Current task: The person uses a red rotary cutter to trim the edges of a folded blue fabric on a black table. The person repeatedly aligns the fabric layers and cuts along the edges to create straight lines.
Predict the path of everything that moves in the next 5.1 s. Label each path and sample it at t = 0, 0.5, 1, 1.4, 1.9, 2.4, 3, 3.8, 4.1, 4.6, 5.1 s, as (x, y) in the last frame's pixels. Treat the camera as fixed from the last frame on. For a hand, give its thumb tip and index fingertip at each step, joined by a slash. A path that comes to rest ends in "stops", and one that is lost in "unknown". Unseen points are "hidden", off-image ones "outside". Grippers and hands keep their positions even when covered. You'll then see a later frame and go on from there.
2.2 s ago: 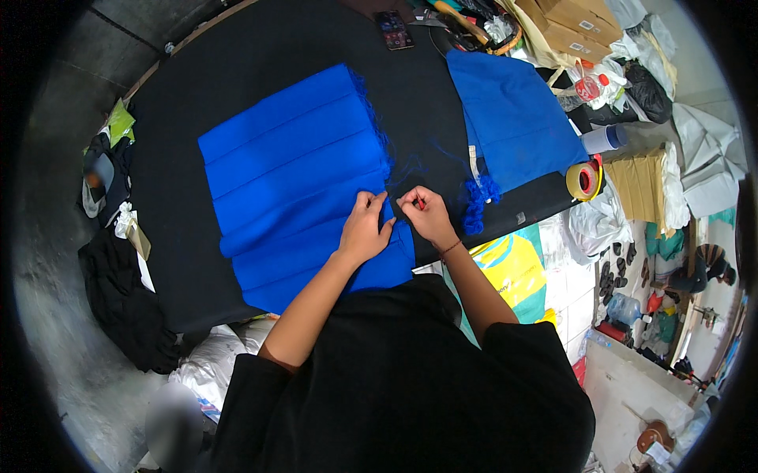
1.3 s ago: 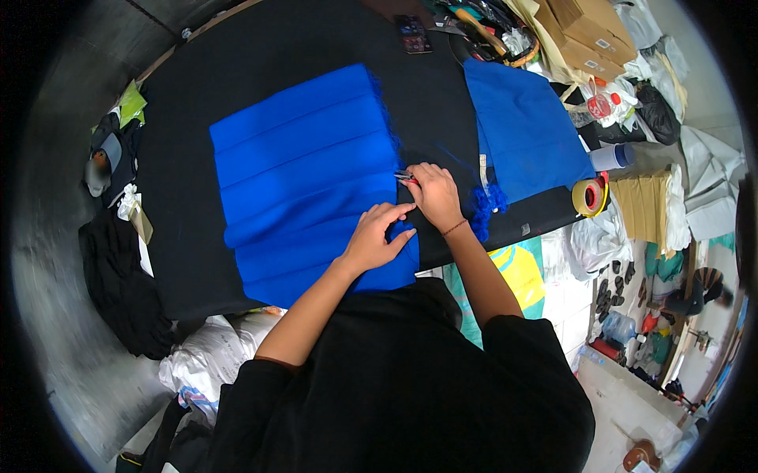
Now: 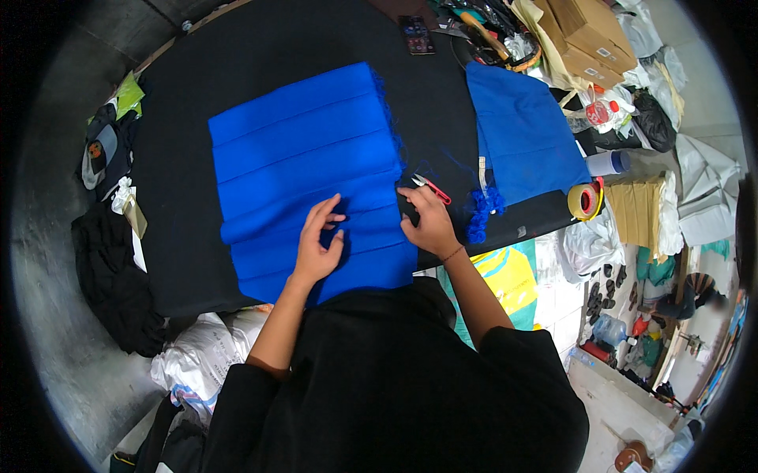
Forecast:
left hand: (338, 235)/(339, 196) (275, 225)/(260, 221) (289, 219)/(261, 220) (288, 219)/(260, 221) (286, 221)/(258, 223) (285, 219)/(258, 223) (292, 218)/(264, 218) (293, 217)/(264, 216) (292, 216)/(263, 215) (293, 217)/(257, 226) (290, 220)/(257, 227)
right hand: (405, 214)/(404, 195) (392, 204)/(399, 194) (447, 183)/(449, 180) (411, 259)/(427, 256) (424, 236)/(426, 242) (395, 231)/(409, 232) (420, 219)/(423, 225) (445, 192)/(439, 203) (496, 191)/(502, 192) (464, 191)/(471, 200) (434, 196)/(436, 204)

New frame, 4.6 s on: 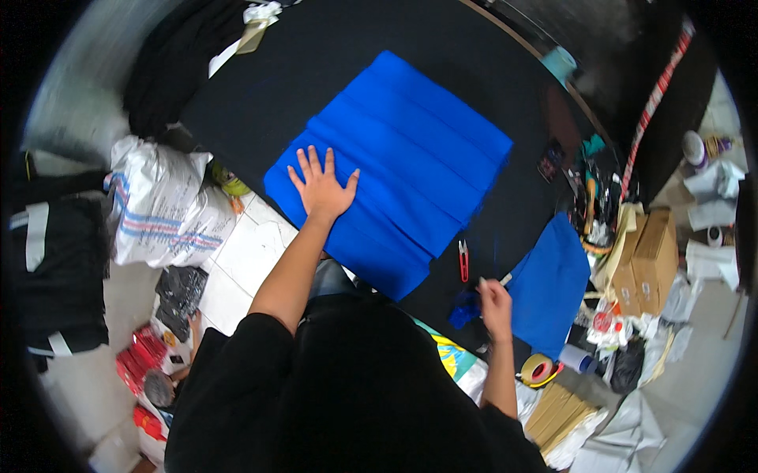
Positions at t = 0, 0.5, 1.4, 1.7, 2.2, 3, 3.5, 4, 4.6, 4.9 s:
right hand: (480, 283)/(478, 293) (463, 265)/(457, 272) (470, 293)/(479, 290) (468, 263)/(464, 268) (448, 281)/(456, 274) (456, 285)/(463, 283) (525, 291)/(519, 301) (465, 252)/(459, 260) (469, 297)/(481, 296) (463, 243)/(457, 253)

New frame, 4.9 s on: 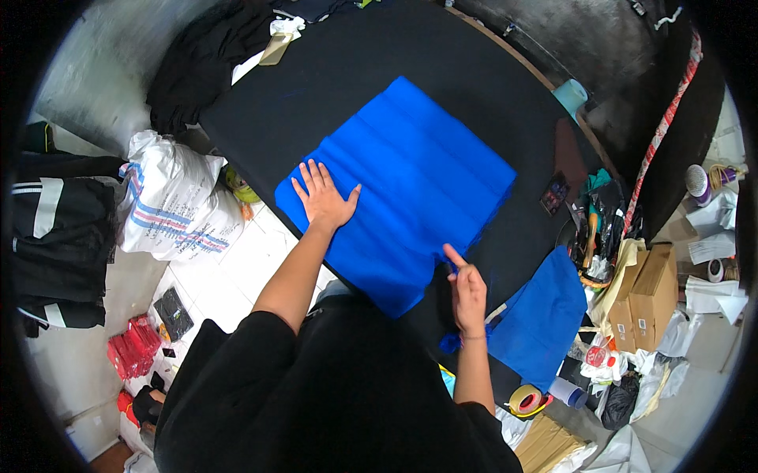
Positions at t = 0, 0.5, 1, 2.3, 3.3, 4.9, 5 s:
right hand: (459, 270)/(452, 279) (504, 319)/(501, 326) (472, 269)/(463, 278) (479, 277)/(476, 294) (542, 332)/(537, 339) (455, 279)/(454, 289) (428, 279)/(440, 284)

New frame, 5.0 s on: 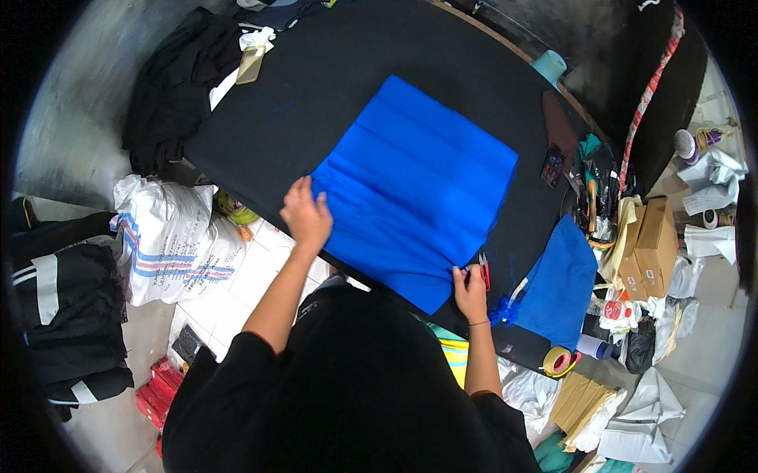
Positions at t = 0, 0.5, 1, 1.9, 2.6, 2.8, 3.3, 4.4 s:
left hand: (322, 196)/(307, 177) (311, 206)/(307, 210) (308, 207)/(302, 212) (320, 205)/(316, 202) (306, 211)/(302, 213) (309, 215)/(304, 218) (271, 208)/(273, 212) (314, 185)/(306, 184)
right hand: (454, 270)/(465, 272) (446, 267)/(458, 274) (445, 268)/(458, 276) (482, 267)/(486, 271) (449, 275)/(458, 277) stops

